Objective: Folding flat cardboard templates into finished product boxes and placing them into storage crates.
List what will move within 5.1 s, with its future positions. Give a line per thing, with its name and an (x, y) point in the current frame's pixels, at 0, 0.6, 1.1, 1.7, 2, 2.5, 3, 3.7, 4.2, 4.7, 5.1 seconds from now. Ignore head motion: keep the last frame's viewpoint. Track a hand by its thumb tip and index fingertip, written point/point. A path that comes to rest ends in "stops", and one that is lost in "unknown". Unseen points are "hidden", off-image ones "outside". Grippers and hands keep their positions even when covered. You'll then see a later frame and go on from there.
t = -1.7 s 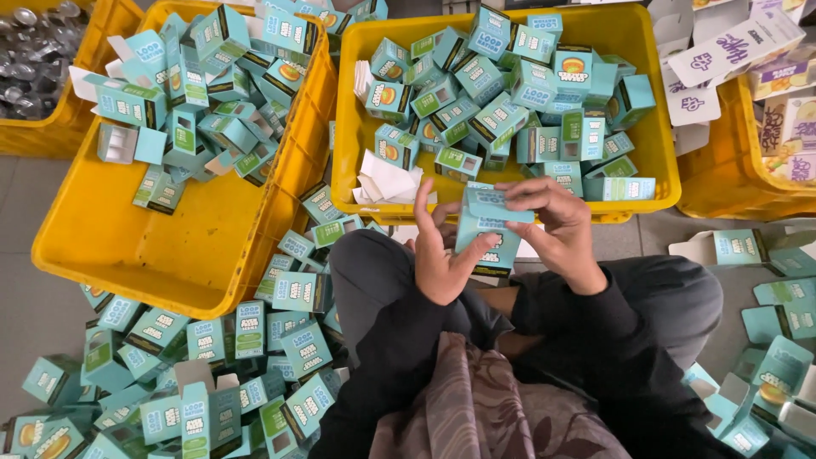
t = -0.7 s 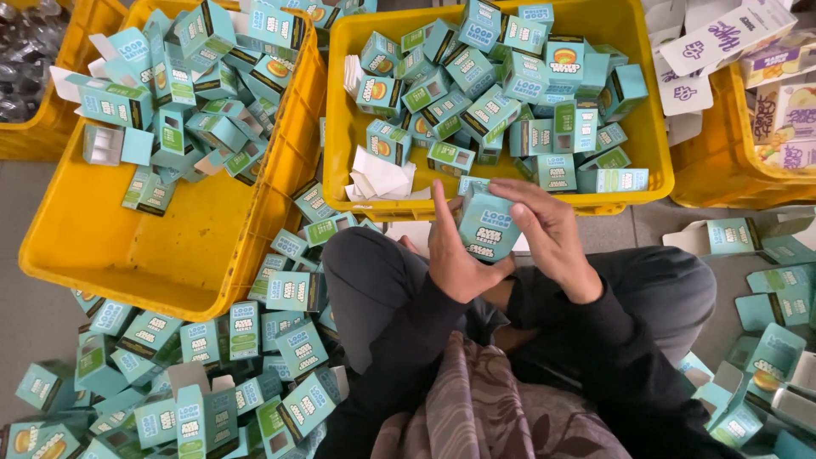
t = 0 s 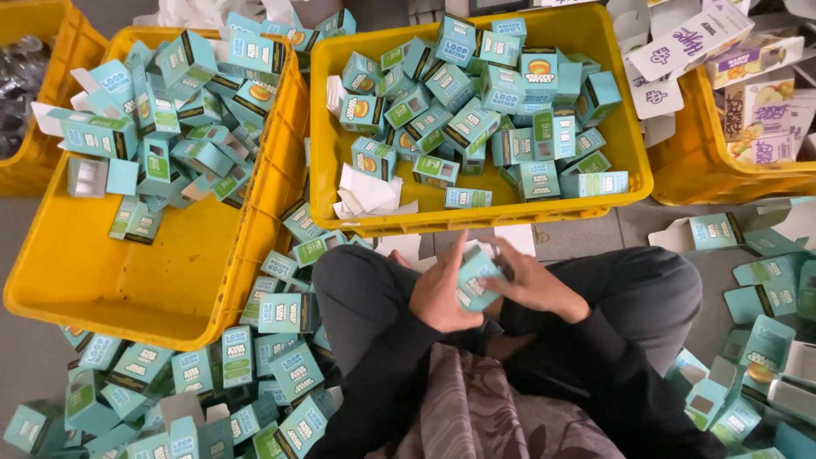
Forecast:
teal product box: (478, 277) (393, 119) stops
teal product box: (711, 231) (711, 231) (711, 231) (707, 229) (687, 229) (654, 180) (361, 158) (285, 184) (283, 182) (372, 197) (397, 207)
white cardboard insert: hidden hidden hidden hidden hidden hidden hidden hidden (347, 190) (412, 157) (428, 179)
left hand: (477, 313)/(465, 228) (368, 196)/(354, 183) (361, 209)/(352, 197) (366, 206)/(354, 195) (369, 207)/(357, 195) (463, 212)/(450, 182) (387, 172)/(362, 152) (309, 181)/(275, 187) (310, 179)/(276, 187) (385, 220)/(376, 195) (402, 236)/(398, 205)
right hand: (483, 283)/(479, 239) (454, 124)/(483, 108) (742, 236)/(747, 209) (693, 231)/(730, 206) (673, 224)/(718, 222) (646, 192)/(664, 139) (417, 163)/(407, 143) (342, 199)/(341, 176) (343, 201)/(353, 197) (439, 165)/(433, 147) (423, 196)/(430, 162)

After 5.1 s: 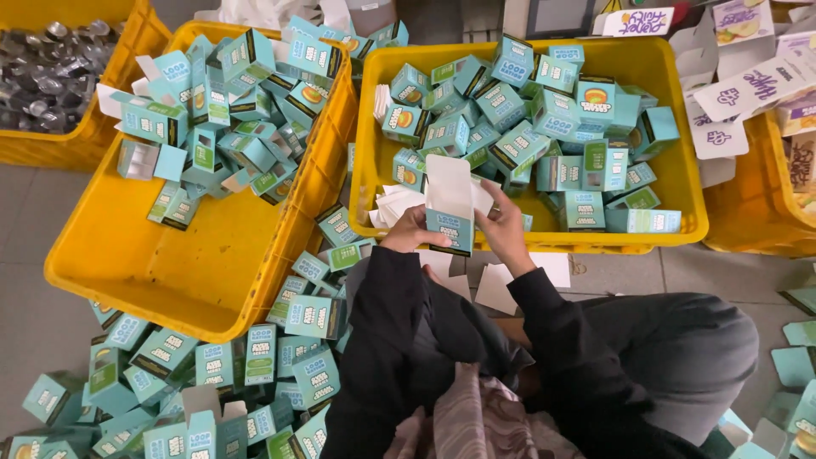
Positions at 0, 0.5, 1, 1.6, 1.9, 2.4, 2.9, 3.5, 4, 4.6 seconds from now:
teal product box: (449, 221) (448, 223) (434, 204) (431, 204) (434, 184) (422, 185) (421, 186) (422, 178) (433, 191) (514, 278)
white cardboard insert: (482, 196) (481, 218) (486, 200) (462, 201) (504, 173) (459, 174) (429, 183) hidden hidden hidden
left hand: (448, 250)/(448, 219) (442, 252)/(446, 221) (440, 224)/(434, 205) (419, 222)/(427, 202) (443, 210)/(409, 182) (436, 201)/(409, 173) (426, 201)/(411, 173) (426, 192)/(409, 173) (452, 209)/(415, 179) (522, 287)/(497, 240)
right hand: (475, 213)/(486, 180) (478, 214)/(474, 227) (503, 195)/(493, 206) (460, 221)/(454, 198) (511, 184)/(516, 160) (486, 171)/(471, 162) (443, 179)/(432, 173) (426, 190)/(429, 195) (482, 186)/(482, 168) (534, 254)/(523, 248)

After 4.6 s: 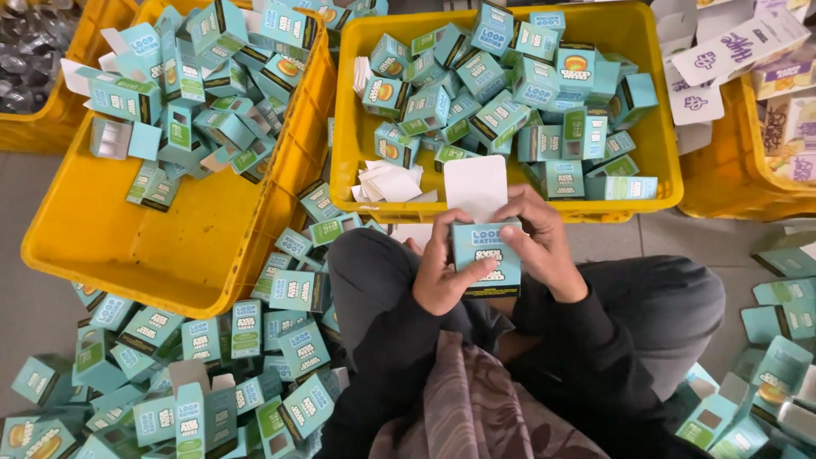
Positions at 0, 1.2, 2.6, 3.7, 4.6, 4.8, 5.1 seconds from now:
left hand: (492, 264)/(468, 217) (523, 288)/(469, 201) (518, 291)/(493, 220) (514, 291)/(473, 215) (520, 284)/(466, 207) (528, 285)/(484, 214) (519, 283)/(496, 230)
right hand: (505, 230)/(494, 224) (509, 251)/(507, 221) (532, 234)/(562, 207) (512, 236)/(511, 221) (506, 252)/(501, 225) (510, 254)/(503, 232) (509, 256)/(511, 220)

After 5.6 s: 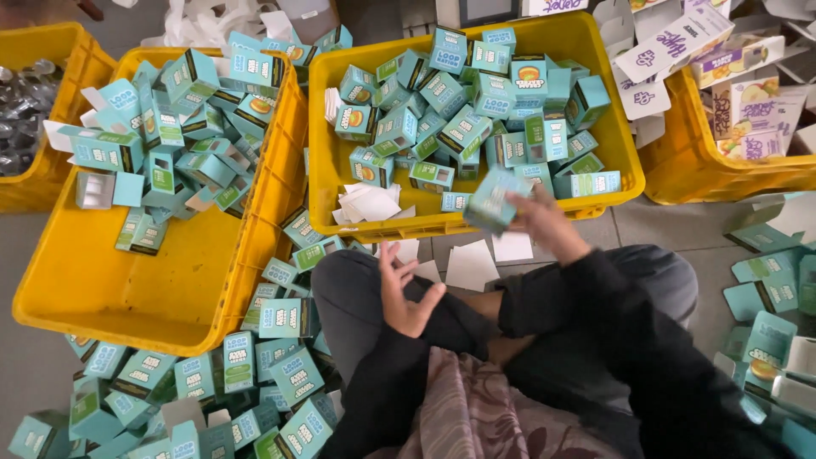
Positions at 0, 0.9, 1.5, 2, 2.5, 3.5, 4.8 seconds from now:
teal product box: (496, 200) (328, 80) stops
teal product box: hidden hidden (804, 356) (762, 291) (699, 194) (320, 235) (350, 206)
white cardboard insert: hidden hidden hidden hidden hidden (363, 208) (402, 152)
left hand: (447, 286)/(384, 244) (392, 281)/(369, 265) (400, 281)/(383, 266) (405, 275)/(391, 265) (457, 271)/(443, 246) (328, 229)/(286, 239) (375, 220)/(330, 186)
right hand: (504, 192)/(514, 182) (585, 168)/(583, 147) (748, 351)/outside unknown

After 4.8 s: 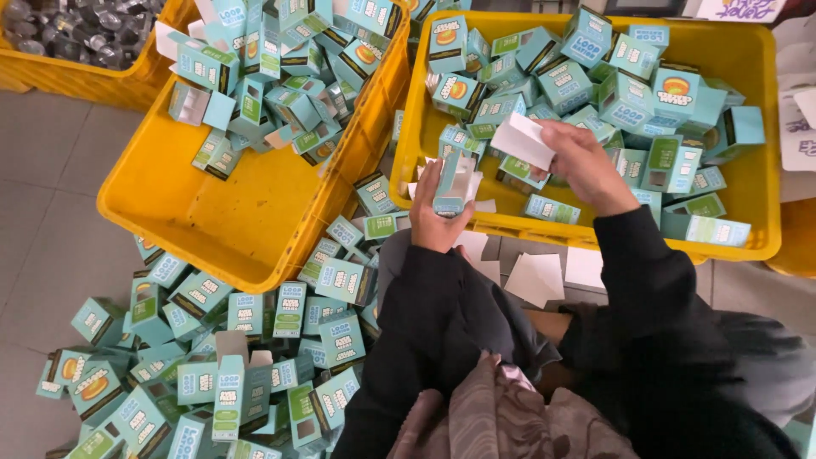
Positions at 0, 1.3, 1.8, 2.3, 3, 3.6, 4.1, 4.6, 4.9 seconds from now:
teal product box: (453, 184) (455, 200) (450, 198) (513, 249) (543, 279) (553, 265) (552, 272) (537, 276) (524, 268)
left hand: (473, 203)/(440, 158) (472, 219)/(450, 172) (468, 219)/(440, 180) (511, 267)/(493, 204) (538, 263)/(525, 239) (562, 273)/(511, 212) (560, 275)/(537, 213) (542, 261)/(535, 230) (528, 253)/(521, 236)
right hand: (538, 136)/(526, 126) (439, 217)/(455, 206) (445, 205)/(444, 207) (540, 246)/(548, 198) (566, 256)/(572, 255) (561, 245)/(563, 224) (565, 249)/(566, 220) (579, 235)/(576, 203) (554, 251)/(558, 229)

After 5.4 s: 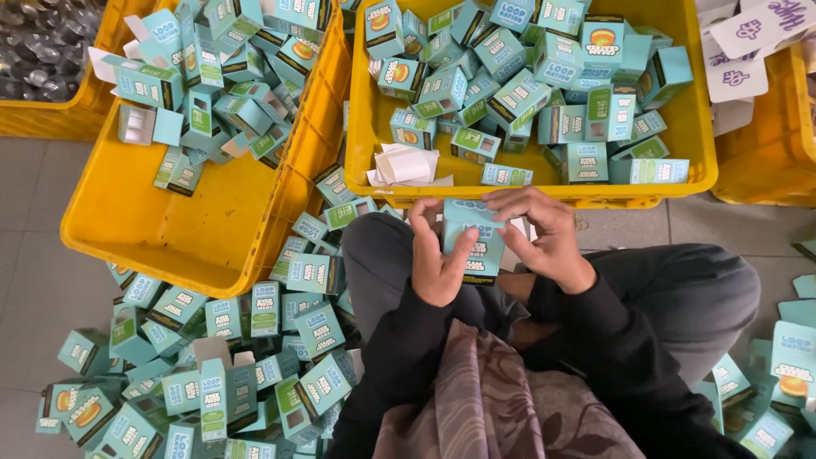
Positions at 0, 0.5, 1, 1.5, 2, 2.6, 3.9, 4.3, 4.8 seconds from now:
teal product box: (473, 240) (482, 238) (476, 238) (470, 241) (476, 240) (480, 242) (491, 233) (491, 233) (483, 233)
left hand: (473, 227)/(443, 197) (494, 242)/(457, 189) (478, 231)/(455, 196) (467, 229)/(457, 207) (473, 231)/(455, 203) (474, 227)/(451, 188) (507, 258)/(451, 173) stops
right hand: (497, 227)/(502, 216) (500, 207)/(494, 192) (499, 205)/(484, 188) (497, 223)/(501, 221) (493, 216)/(494, 203) (499, 216)/(500, 204) (503, 221)/(504, 206) (501, 226)/(495, 204) (497, 228)/(486, 203)

